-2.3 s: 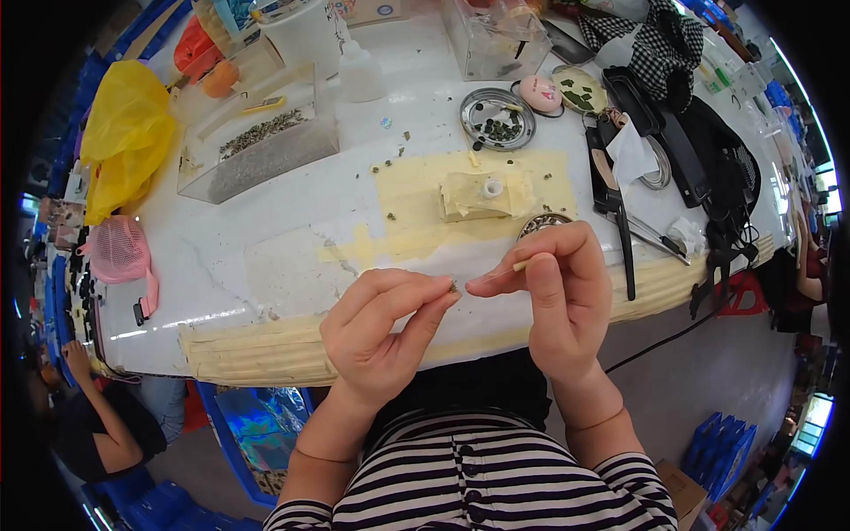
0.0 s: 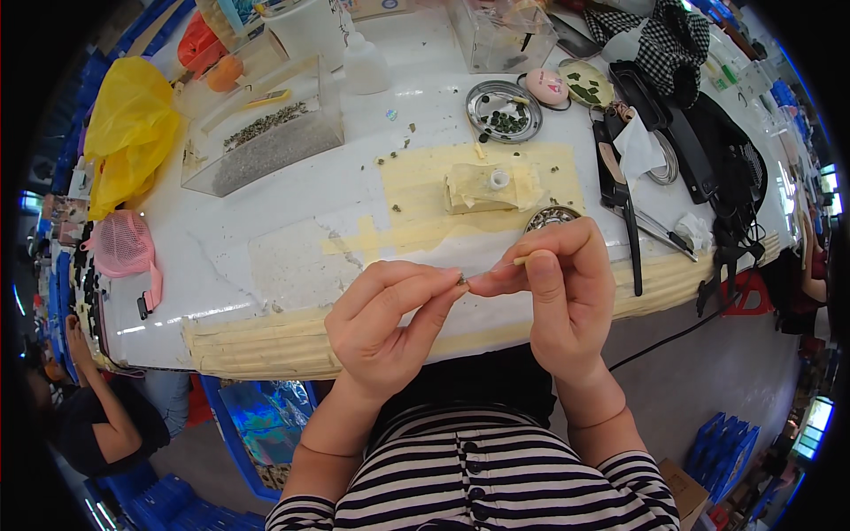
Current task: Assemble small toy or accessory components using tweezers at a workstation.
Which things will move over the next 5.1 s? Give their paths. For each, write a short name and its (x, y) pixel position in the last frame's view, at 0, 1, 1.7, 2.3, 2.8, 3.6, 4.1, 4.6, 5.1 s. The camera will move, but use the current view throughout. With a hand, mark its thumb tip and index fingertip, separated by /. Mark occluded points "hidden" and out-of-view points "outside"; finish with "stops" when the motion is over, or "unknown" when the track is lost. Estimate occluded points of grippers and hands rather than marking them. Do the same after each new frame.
thin wooden glue stick: (514, 263) (513, 265) (541, 191) (513, 175) stops
tiny metal component: hidden hidden (459, 279) (458, 289) (466, 293) (465, 307) (465, 282) (465, 279) (473, 282)
right hand: (532, 259)/(525, 253) (530, 262)/(526, 256) (567, 187)/(574, 191) (476, 288)/(458, 287) (475, 290)/(473, 289) (476, 294)/(460, 302) (480, 309)/(481, 277) (480, 302)/(474, 273) (478, 299)/(481, 277)

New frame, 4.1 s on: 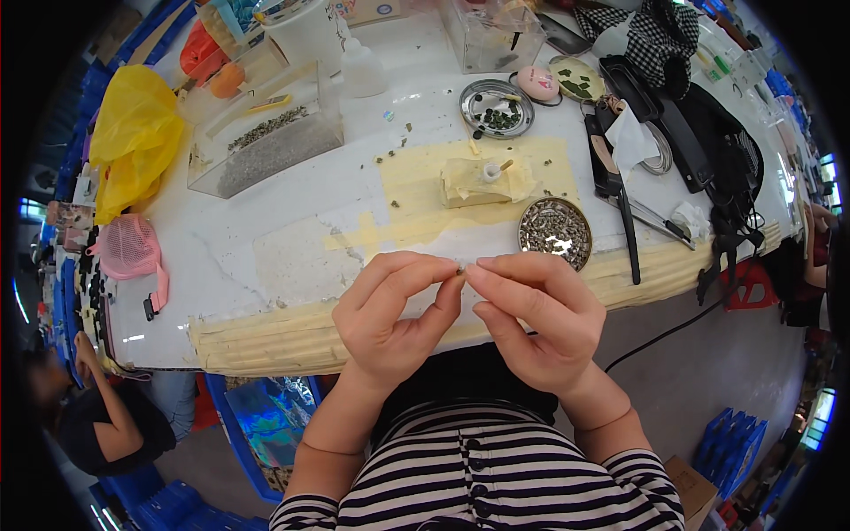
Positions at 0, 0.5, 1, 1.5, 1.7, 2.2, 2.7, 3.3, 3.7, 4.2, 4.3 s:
right hand: (476, 296)/(475, 263) (476, 290)/(469, 262) (475, 288)/(477, 265) (480, 283)/(470, 263) (480, 281)/(473, 265) (472, 288)/(467, 265) (474, 289)/(471, 270) (483, 275)/(476, 274) (487, 275)/(474, 268) (488, 284)/(468, 265) (486, 283)/(465, 266)

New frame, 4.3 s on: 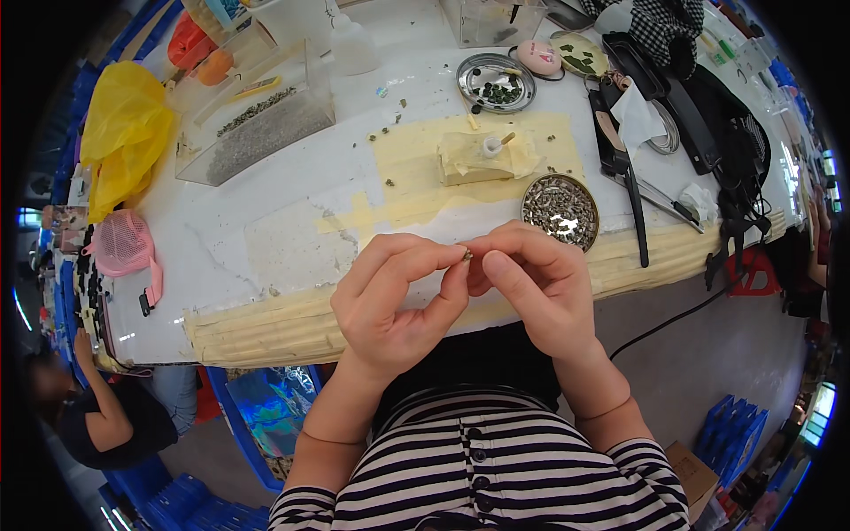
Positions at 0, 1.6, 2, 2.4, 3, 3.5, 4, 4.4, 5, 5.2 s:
tiny metal component: (467, 255) (468, 259) (472, 260) (471, 261) (479, 265) (522, 270) stops
pinch of small metal components: hidden hidden hidden hidden hidden hidden hidden hidden (228, 139) (266, 160)
left hand: (456, 260)/(451, 250) (453, 262)/(451, 253) (458, 266)/(456, 253) (456, 265)/(454, 253) (464, 270)/(465, 259) (487, 276)/(499, 265) (184, 119)/(183, 108) (250, 143)/(252, 117) (223, 136)/(227, 122) (257, 181)/(265, 157)
right hand: (488, 266)/(466, 247) (487, 270)/(469, 249) (481, 272)/(465, 254) (481, 271)/(468, 250) (518, 261)/(521, 241) (585, 253)/(591, 240) (606, 241)/(609, 230) (611, 243)/(613, 233) (595, 253)/(597, 242) (593, 263)/(596, 252)

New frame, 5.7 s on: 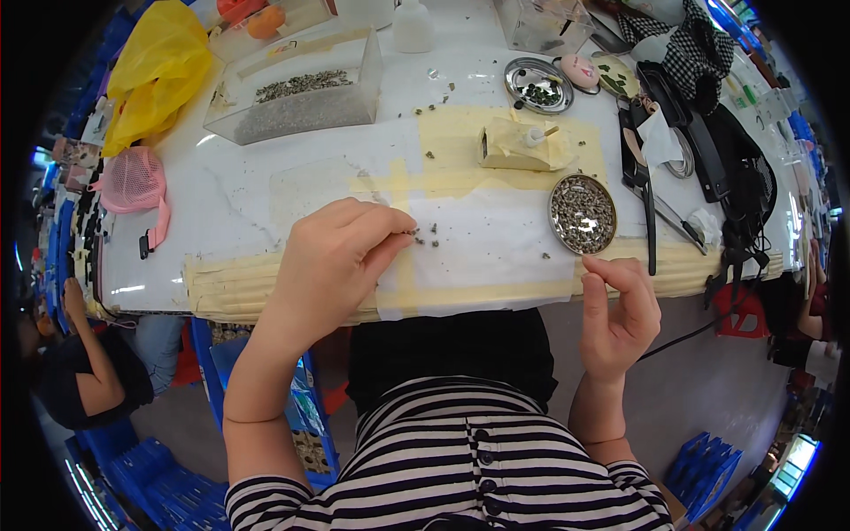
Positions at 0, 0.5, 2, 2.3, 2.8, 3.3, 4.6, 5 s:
tiny metal component: hidden (443, 244) (489, 276) (488, 273) (496, 269) (497, 274) hidden hidden
tiny metal component: hidden hidden hidden hidden hidden hidden (429, 226) (480, 277)
left hand: (399, 241)/(407, 224) (431, 252)/(431, 241) (477, 280)/(478, 261) (474, 277)/(477, 259) (485, 275)/(487, 256) (486, 284)/(489, 263) (422, 236)/(420, 229) (467, 287)/(463, 268)
right hand: (586, 271)/(589, 260) (566, 279)/(571, 266) (508, 288)/(496, 268) (508, 286)/(506, 262) (505, 285)/(497, 259) (507, 293)/(497, 266) (584, 250)/(593, 233) (492, 286)/(492, 264)

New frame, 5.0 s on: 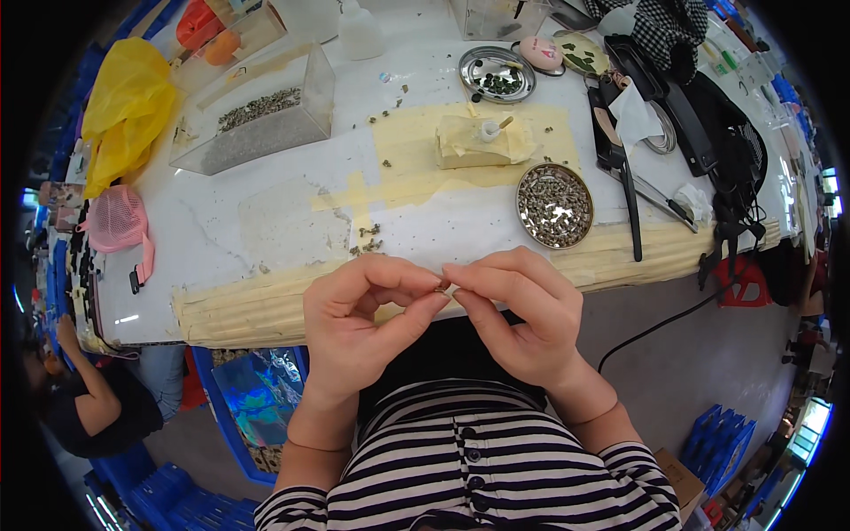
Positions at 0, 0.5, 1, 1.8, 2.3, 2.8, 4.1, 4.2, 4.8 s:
tiny metal component: (445, 285) (456, 288) (459, 297) (468, 291) (467, 292) (466, 296) (471, 297) (469, 301) (466, 287)
left hand: (433, 297)/(425, 279) (447, 305)/(449, 283) (447, 310)/(447, 292) (455, 301)/(454, 280) (459, 303)/(462, 277) (454, 305)/(456, 284) stops
right hand: (460, 292)/(454, 272) (467, 295)/(467, 280) (467, 300)/(462, 282) (470, 298)/(465, 287) (471, 296)/(470, 288) (474, 292)/(479, 281) (476, 295)/(476, 294) (475, 301)/(471, 299) (471, 287)/(478, 278)

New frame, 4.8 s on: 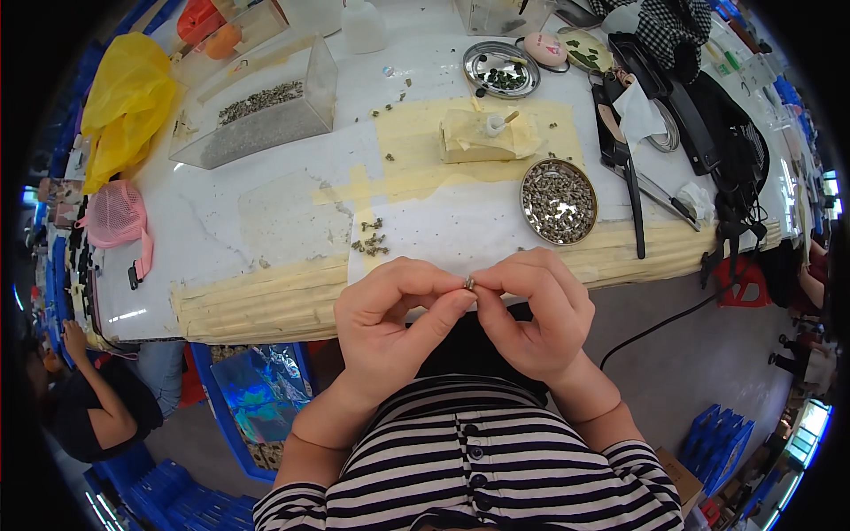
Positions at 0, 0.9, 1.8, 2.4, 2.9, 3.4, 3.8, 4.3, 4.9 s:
tiny metal component: (470, 283) (462, 291) (462, 277) (466, 286) (469, 291) (466, 283) (467, 284) (466, 284) (447, 192)
left hand: (459, 301)/(457, 281) (452, 299)/(448, 285) (454, 290)/(453, 272) (456, 294)/(455, 276) (457, 295)/(457, 279) (452, 289)/(458, 271) (452, 289)/(458, 272) (452, 289)/(454, 276) (436, 202)/(439, 191)
right hand: (475, 283)/(483, 274) (475, 292)/(478, 280) (479, 288)/(477, 270) (482, 295)/(480, 278) (480, 299)/(485, 285) (477, 293)/(482, 279) (477, 295)/(477, 278) (474, 295)/(475, 278) (533, 156)/(543, 137)

